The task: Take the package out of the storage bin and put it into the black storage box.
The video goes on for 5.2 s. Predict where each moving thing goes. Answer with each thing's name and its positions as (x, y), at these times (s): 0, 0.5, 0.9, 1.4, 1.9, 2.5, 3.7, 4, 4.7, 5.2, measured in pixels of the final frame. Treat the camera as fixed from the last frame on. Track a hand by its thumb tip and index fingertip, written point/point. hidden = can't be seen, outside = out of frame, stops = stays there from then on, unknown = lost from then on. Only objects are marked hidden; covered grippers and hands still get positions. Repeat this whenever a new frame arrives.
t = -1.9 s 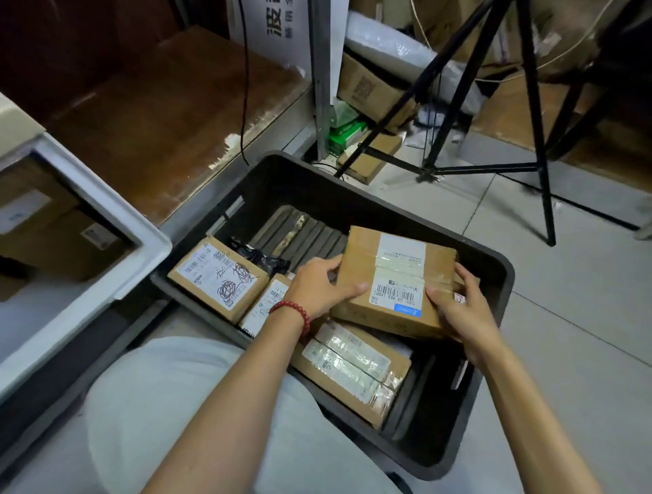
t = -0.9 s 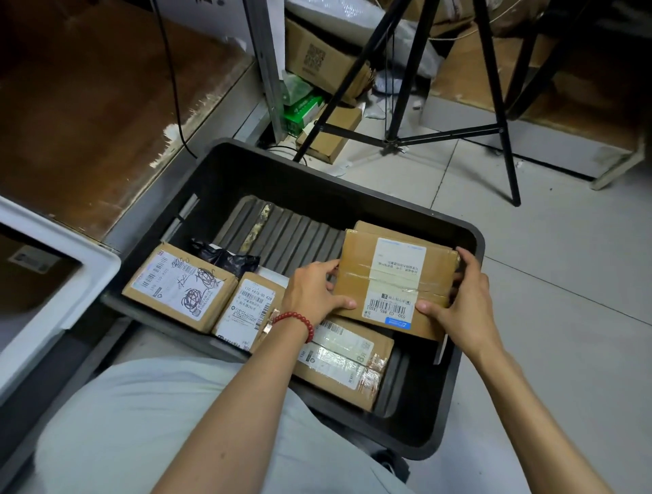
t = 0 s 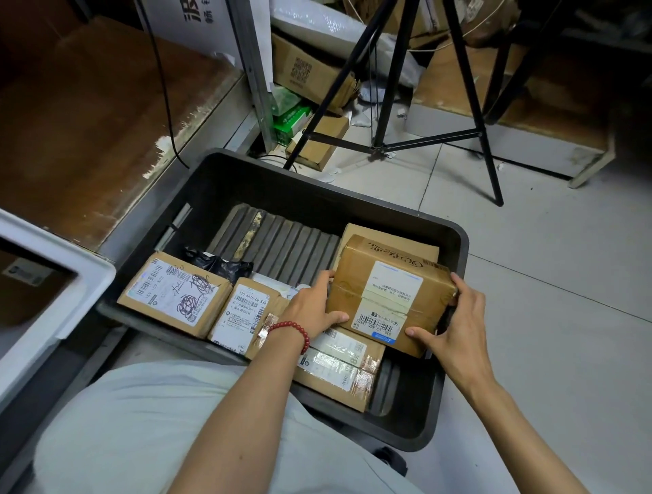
cardboard box with printed calligraphy and blue-marked label: (391, 295) (402, 287) (406, 290) (401, 298) (398, 302) (385, 311) hidden hidden hidden hidden
left hand: (349, 315)/(334, 271) (358, 261)/(345, 274) (370, 265)/(343, 254) (365, 264)/(350, 261) (369, 270)/(350, 266) (358, 291)/(336, 271) outside outside outside outside
right hand: (405, 329)/(450, 271) (446, 290)/(470, 269) (444, 289)/(465, 285) (438, 299)/(464, 300) (436, 304)/(459, 280) (406, 320)/(445, 290) outside outside outside outside

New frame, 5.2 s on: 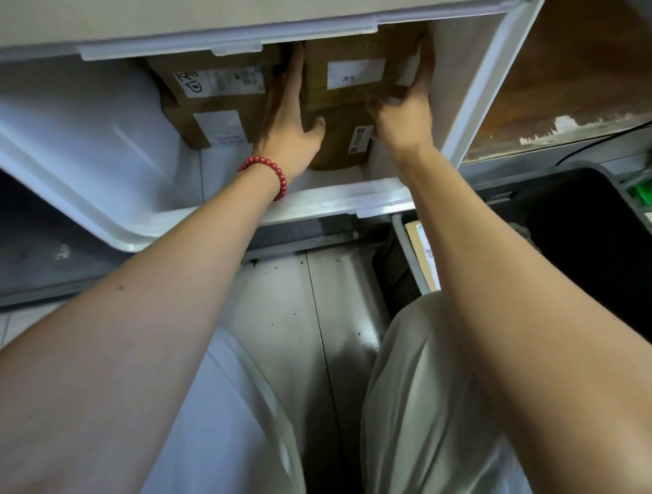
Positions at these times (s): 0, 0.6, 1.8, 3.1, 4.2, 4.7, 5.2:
small cardboard box with red-marked white label: (354, 45) (339, 81) (243, 263) (483, 217) (620, 360) (577, 356) (522, 353)
left hand: (322, 117)/(291, 48) (298, 99)/(261, 92) (156, 195)/(192, 207) (385, 172)/(370, 168) (558, 321)/(530, 301) (530, 327)/(497, 304) (478, 327)/(465, 287)
right hand: (369, 103)/(420, 58) (368, 80)/(393, 98) (337, 242)/(312, 254) (540, 186)/(511, 202) (626, 339)/(621, 321) (587, 329)/(584, 310) (528, 333)/(537, 312)

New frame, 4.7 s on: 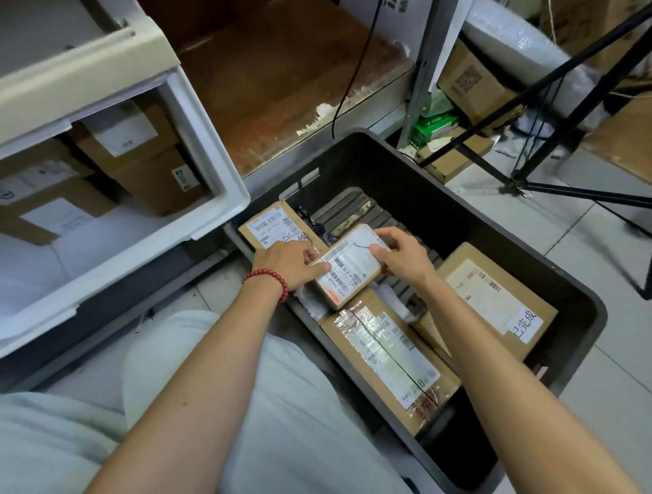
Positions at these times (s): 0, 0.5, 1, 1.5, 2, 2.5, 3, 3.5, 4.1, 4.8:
small cardboard box with red-marked white label: (349, 266) (324, 281) stops
plain cardboard box with wraparound barcode label: (122, 132) (122, 132) (122, 132) (122, 132) (122, 132) (122, 132) (120, 135) (117, 160) (92, 244) (91, 296)
left hand: (331, 260)/(315, 255) (308, 277)/(294, 253) (164, 232)/(139, 201) (63, 288)/(1, 260) (87, 224)/(46, 189) (117, 189)/(58, 150) (129, 187)/(63, 145) (53, 158)/(67, 178) (37, 250)/(38, 261) (91, 332)/(14, 317)
right hand: (372, 244)/(371, 232) (342, 265)/(350, 247) (252, 234)/(260, 199) (62, 259)/(81, 204) (135, 198)/(151, 152) (159, 176)/(174, 129) (141, 161)/(165, 112) (140, 139)/(162, 152) (111, 217)/(122, 209) (144, 268)/(132, 251)

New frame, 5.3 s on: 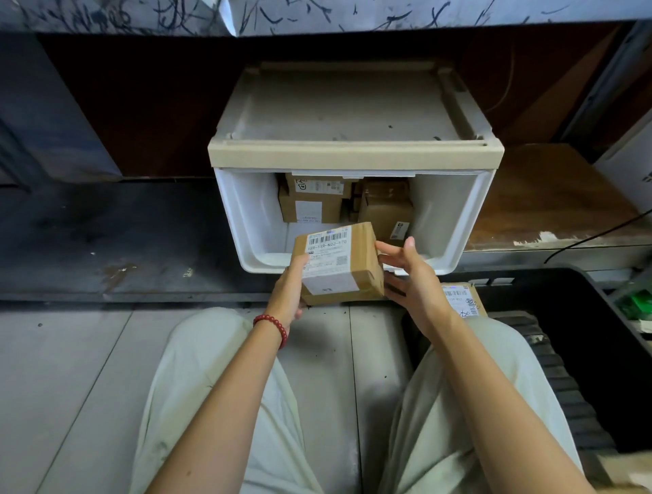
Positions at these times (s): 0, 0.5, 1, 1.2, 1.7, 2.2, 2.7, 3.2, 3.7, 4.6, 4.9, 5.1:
plain cardboard box with wraparound barcode label: (338, 264) (344, 259) (465, 249) (523, 281) (644, 359) outside (604, 490) (571, 473) (554, 444) (554, 444) hidden hidden
left hand: (309, 253)/(323, 268) (315, 250)/(322, 254) (438, 238)/(405, 231) (504, 290)/(473, 242) (618, 351)/(582, 293) outside/(649, 393) (577, 487)/(598, 420) (562, 443)/(559, 408) (536, 381)/(536, 344) (325, 260)/(315, 233) (344, 231)/(333, 210) (359, 223)/(350, 199)
right hand: (406, 237)/(372, 241) (399, 238)/(376, 238) (514, 231)/(495, 244) (555, 279)/(562, 276) outside outside outside outside/(601, 490) (565, 485)/(592, 455) (348, 264)/(361, 250) (361, 243)/(379, 230) (375, 220)/(399, 208)

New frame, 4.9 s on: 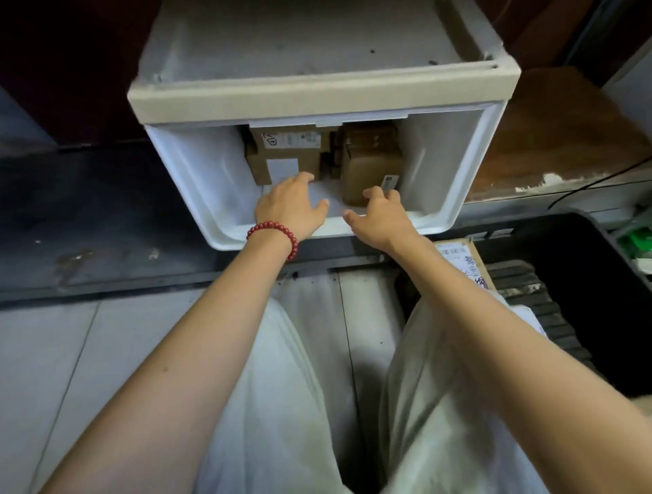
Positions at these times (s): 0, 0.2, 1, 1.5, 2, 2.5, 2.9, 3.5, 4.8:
crumpled cardboard box with small white sticker: (371, 165) (371, 165) (362, 172) (357, 180) (338, 169) (333, 221) (331, 248) (323, 231) (339, 242)
left hand: (325, 194)/(310, 169) (342, 182)/(329, 153) (349, 179)/(331, 142) (355, 170)/(333, 170) (327, 174)/(295, 162) (319, 236)/(289, 203) (312, 237)/(291, 215) (329, 243)/(278, 199) (336, 251)/(288, 194)
right hand: (346, 207)/(366, 188) (361, 177)/(387, 159) (375, 161)/(395, 154) (371, 177)/(381, 179) (361, 178)/(384, 164) (367, 232)/(367, 208) (376, 227)/(368, 222) (360, 284)/(369, 245) (399, 204)/(359, 216)

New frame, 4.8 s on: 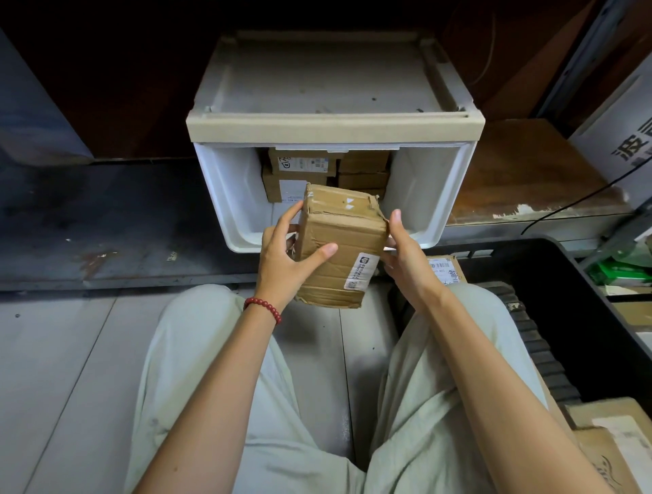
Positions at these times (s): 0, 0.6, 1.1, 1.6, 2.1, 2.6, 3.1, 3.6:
crumpled cardboard box with small white sticker: (340, 245) (346, 257) (349, 262) (372, 211) (576, 241) (584, 303) (551, 311) (529, 291)
left hand: (339, 245)/(303, 200) (308, 225)/(310, 232) (353, 263)/(312, 221) (383, 221)/(329, 168) (577, 233)/(536, 193) (570, 278)/(552, 258) (526, 302)/(525, 268) (505, 280)/(508, 263)
right hand: (389, 212)/(358, 221) (386, 227)/(366, 244) (377, 225)/(361, 217) (437, 197)/(434, 201) outside/(610, 269) (615, 336)/(612, 342) (554, 338)/(559, 332) (534, 312)/(548, 319)

